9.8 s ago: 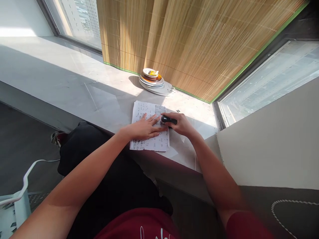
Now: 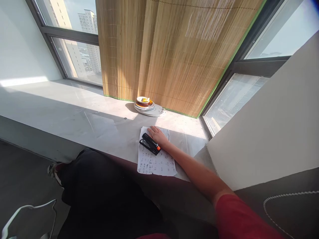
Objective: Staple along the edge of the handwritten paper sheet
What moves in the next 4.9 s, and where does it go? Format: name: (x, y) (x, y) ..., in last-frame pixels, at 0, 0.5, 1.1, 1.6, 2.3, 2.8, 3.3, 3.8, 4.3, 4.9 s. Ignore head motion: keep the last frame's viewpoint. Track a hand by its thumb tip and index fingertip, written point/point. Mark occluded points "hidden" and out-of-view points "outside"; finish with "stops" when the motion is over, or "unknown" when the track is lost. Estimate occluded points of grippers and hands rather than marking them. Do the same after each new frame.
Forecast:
black stapler with orange button: (150, 143) (150, 143) (150, 143) (150, 143) (150, 143) (150, 143) (150, 143) (150, 143) (136, 139) (167, 131)
handwritten paper sheet: (156, 152) (156, 152) (156, 152) (156, 152) (156, 152) (156, 152) (156, 152) (156, 152) (156, 152) (141, 145)
right hand: (148, 135)/(147, 129) (148, 135)/(147, 130) (149, 135)/(148, 129) (149, 134)/(148, 129) (149, 134)/(148, 130) (149, 134)/(148, 130) (149, 134)/(148, 130) (147, 135)/(146, 130) (141, 123)/(138, 125) (167, 134)/(164, 129)

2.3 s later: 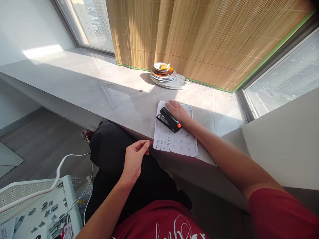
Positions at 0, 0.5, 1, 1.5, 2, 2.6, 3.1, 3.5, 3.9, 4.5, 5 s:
black stapler with orange button: (169, 119) (169, 119) (169, 119) (169, 119) (152, 114) (189, 107) (187, 115) (181, 114) stops
handwritten paper sheet: (175, 129) (175, 129) (175, 129) (175, 129) (175, 129) (158, 120) (162, 119) stops
left hand: (151, 141)/(151, 141) (153, 145)/(152, 142) (152, 142)/(153, 148) (146, 138)/(148, 144) (141, 107)/(149, 104) (144, 108)/(150, 106) (178, 124)/(178, 114) (181, 125)/(178, 108) stops
right hand: (166, 109)/(165, 104) (166, 110)/(165, 104) (166, 109)/(165, 104) (165, 110)/(163, 105) (158, 95)/(154, 97) (190, 109)/(187, 103) (189, 118)/(184, 111) (182, 115)/(176, 105) (182, 116)/(174, 106) stops

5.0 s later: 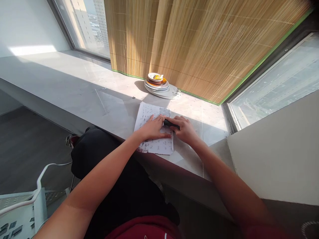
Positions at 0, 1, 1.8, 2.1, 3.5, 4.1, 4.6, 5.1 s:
black stapler with orange button: (171, 124) (189, 117) (162, 124) (162, 124) (162, 123) (161, 126) (162, 125) (159, 127)
left hand: (172, 137)/(170, 118) (164, 117)/(166, 113) (146, 110)/(148, 112) (142, 108)/(144, 110) (147, 112)/(152, 113) (156, 117)/(150, 112) (164, 127)/(157, 125) (137, 100)/(140, 97)
right hand: (172, 127)/(163, 118) (190, 121)/(189, 113) (172, 123)/(166, 119) (174, 128)/(166, 120) (168, 130)/(159, 126) (161, 129)/(163, 122) (166, 129)/(162, 129) (180, 121)/(179, 121)

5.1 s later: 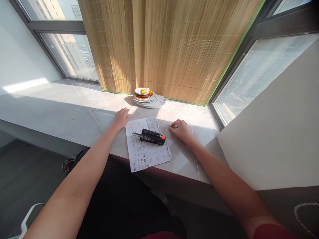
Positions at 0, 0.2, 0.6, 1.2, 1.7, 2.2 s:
small strip of staples: (176, 126) (175, 125) (173, 124) (170, 121) stops
left hand: (128, 115)/(131, 111) (127, 118)/(131, 115) (123, 118)/(127, 116) (123, 116)/(124, 116) (139, 117)/(142, 116) (142, 131)/(143, 130)
right hand: (171, 127)/(171, 128) (170, 127)/(169, 121) (171, 127)/(167, 122) (162, 133)/(156, 134) (162, 132)/(155, 133) (153, 137)/(150, 134)

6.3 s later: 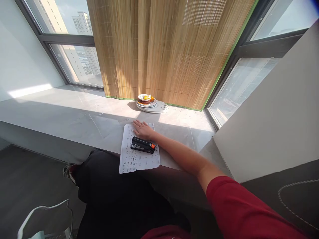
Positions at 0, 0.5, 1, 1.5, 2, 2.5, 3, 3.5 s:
black stapler with orange button: (143, 145) (143, 145) (143, 145) (156, 138) (160, 136) stops
handwritten paper sheet: (139, 148) (155, 150) (156, 140) stops
right hand: (133, 131)/(132, 124) (148, 132)/(146, 125) (158, 138)/(155, 138) (157, 141)/(156, 137) (164, 134)/(160, 130) (171, 135)/(167, 132) stops

